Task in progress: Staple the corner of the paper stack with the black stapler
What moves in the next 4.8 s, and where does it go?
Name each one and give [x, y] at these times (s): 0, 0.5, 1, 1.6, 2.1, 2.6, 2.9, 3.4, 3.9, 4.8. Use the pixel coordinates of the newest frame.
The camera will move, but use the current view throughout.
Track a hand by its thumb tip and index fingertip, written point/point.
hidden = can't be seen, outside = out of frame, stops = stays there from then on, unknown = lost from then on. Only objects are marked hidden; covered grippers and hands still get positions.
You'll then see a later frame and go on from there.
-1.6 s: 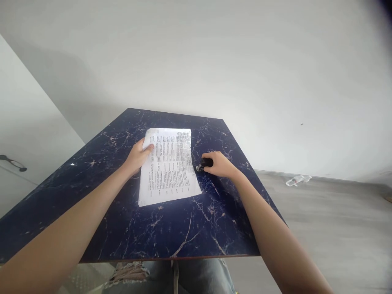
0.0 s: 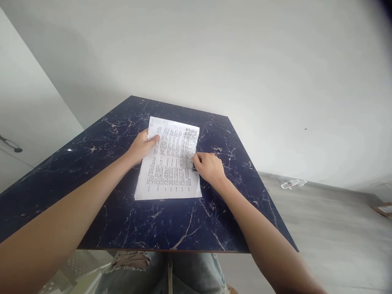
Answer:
stack of printed paper: [170, 160] [168, 158] [166, 156] [168, 155] [167, 167] [166, 165] [166, 165] [166, 165] [166, 165] [185, 196]
black stapler with orange end: [197, 164] [196, 165] [196, 165] [205, 165] [204, 167] [203, 167] [202, 167] [203, 167] [204, 167] [188, 169]
left hand: [160, 136]/[161, 132] [157, 135]/[158, 131] [156, 134]/[157, 129] [157, 136]/[158, 130] [165, 144]/[166, 136] [177, 169]/[187, 167] [178, 169]/[182, 173] [163, 146]/[165, 151] unknown
right hand: [196, 157]/[201, 168] [198, 157]/[204, 165] [201, 158]/[203, 166] [191, 161]/[195, 167] [208, 156]/[209, 165] [207, 158]/[209, 165] [207, 158]/[209, 165] [207, 157]/[210, 165] [207, 156]/[210, 165] [189, 174]/[189, 173]

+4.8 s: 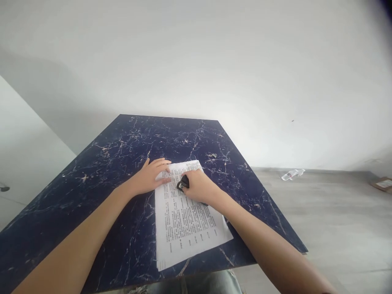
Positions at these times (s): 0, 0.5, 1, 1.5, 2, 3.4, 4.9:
stack of printed paper: [186, 212] [207, 202] [165, 204] [119, 209] [127, 211] [168, 203] [171, 202]
black stapler with orange end: [185, 184] [221, 187] [178, 184] [132, 185] [136, 182] [178, 179] [191, 176]
left hand: [170, 179]/[170, 175] [144, 154]/[148, 156] [48, 148]/[50, 157] [45, 150]/[50, 160] [100, 145]/[101, 153] [126, 159]/[132, 159] [174, 186]/[175, 173]
right hand: [186, 188]/[186, 188] [209, 158]/[211, 152] [154, 169]/[167, 153] [119, 158]/[120, 157] [139, 191]/[139, 185] [180, 188]/[181, 183] [207, 188]/[194, 175]

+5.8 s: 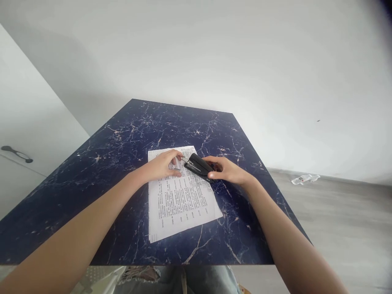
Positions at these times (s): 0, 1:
black stapler with orange end: [200, 167] [190, 164]
left hand: [183, 175]/[183, 158] [179, 152]/[184, 154]
right hand: [206, 177]/[199, 167] [204, 168]/[187, 162]

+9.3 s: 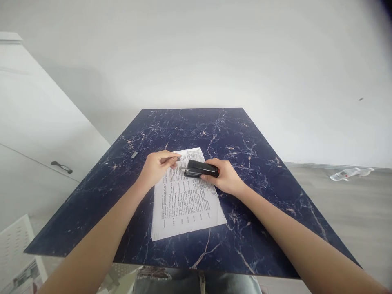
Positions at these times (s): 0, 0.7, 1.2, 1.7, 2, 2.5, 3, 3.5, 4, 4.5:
thin strip of staples: [171, 158] [179, 167] [178, 169] [179, 168] [179, 168] [180, 169] [180, 168] [180, 168] [183, 170] hidden
left hand: [178, 159]/[182, 157] [187, 171]/[188, 170] [186, 172]/[189, 171] [186, 171]/[188, 171] [186, 170]/[187, 170] [187, 172]/[188, 171] [186, 171]/[188, 169] [187, 171]/[187, 169] [185, 173]/[190, 172] [187, 179]/[186, 170]

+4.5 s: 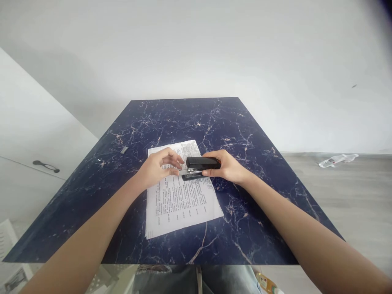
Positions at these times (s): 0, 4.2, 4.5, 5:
stack of printed paper: [180, 189] [180, 189] [180, 189] [175, 172]
black stapler with orange end: [202, 167] [192, 166] [192, 162] [218, 146]
left hand: [181, 174]/[179, 164] [141, 235]/[156, 221] [176, 193]/[179, 178] [163, 156]/[156, 143]
right hand: [202, 175]/[204, 171] [227, 204]/[219, 187] [197, 168]/[194, 157] [224, 148]/[219, 142]

